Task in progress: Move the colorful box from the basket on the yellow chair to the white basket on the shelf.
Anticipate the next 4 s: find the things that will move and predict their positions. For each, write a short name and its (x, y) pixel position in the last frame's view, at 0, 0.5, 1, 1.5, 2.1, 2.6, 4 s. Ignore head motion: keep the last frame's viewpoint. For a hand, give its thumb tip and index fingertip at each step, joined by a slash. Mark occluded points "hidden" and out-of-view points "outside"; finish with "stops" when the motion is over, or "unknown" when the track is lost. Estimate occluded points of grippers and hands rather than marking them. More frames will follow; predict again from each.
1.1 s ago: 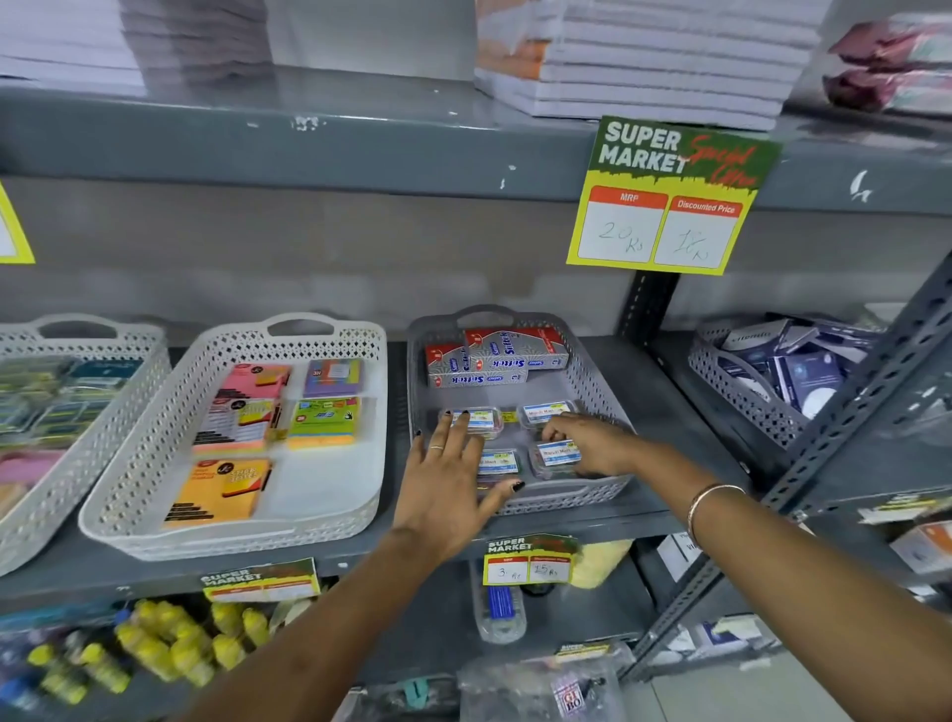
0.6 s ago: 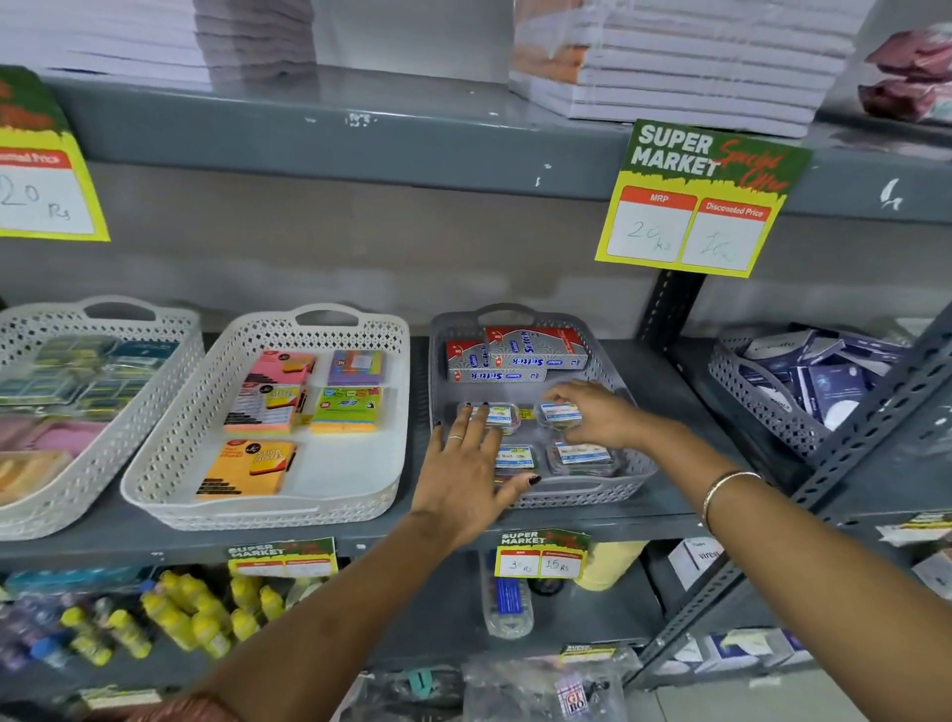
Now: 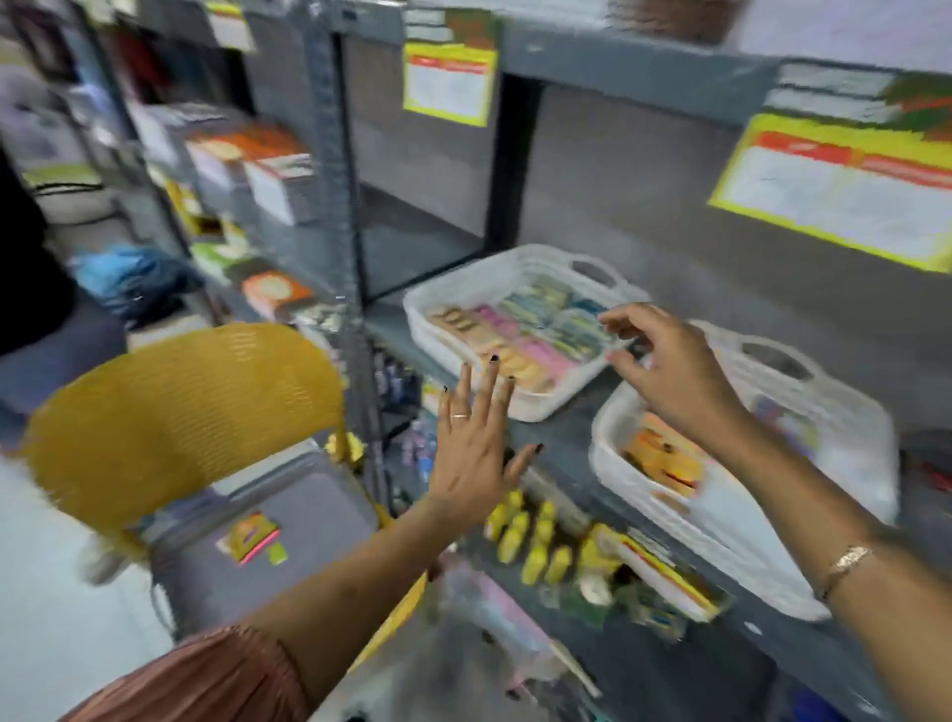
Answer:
colorful yellow and pink box: (253, 536) (253, 536) (253, 536) (243, 551) (256, 485) (326, 294) (729, 517)
left hand: (538, 438)/(507, 375) (227, 516)/(206, 518) (264, 597)/(238, 587) (263, 605)/(245, 598) (259, 577)/(240, 570) (294, 369)/(283, 363) (660, 480)/(660, 437)
right hand: (611, 356)/(594, 325) (272, 464)/(257, 455) (255, 529)/(231, 513) (264, 553)/(245, 525) (262, 502)/(270, 464) (319, 324)/(342, 268) (736, 550)/(756, 490)

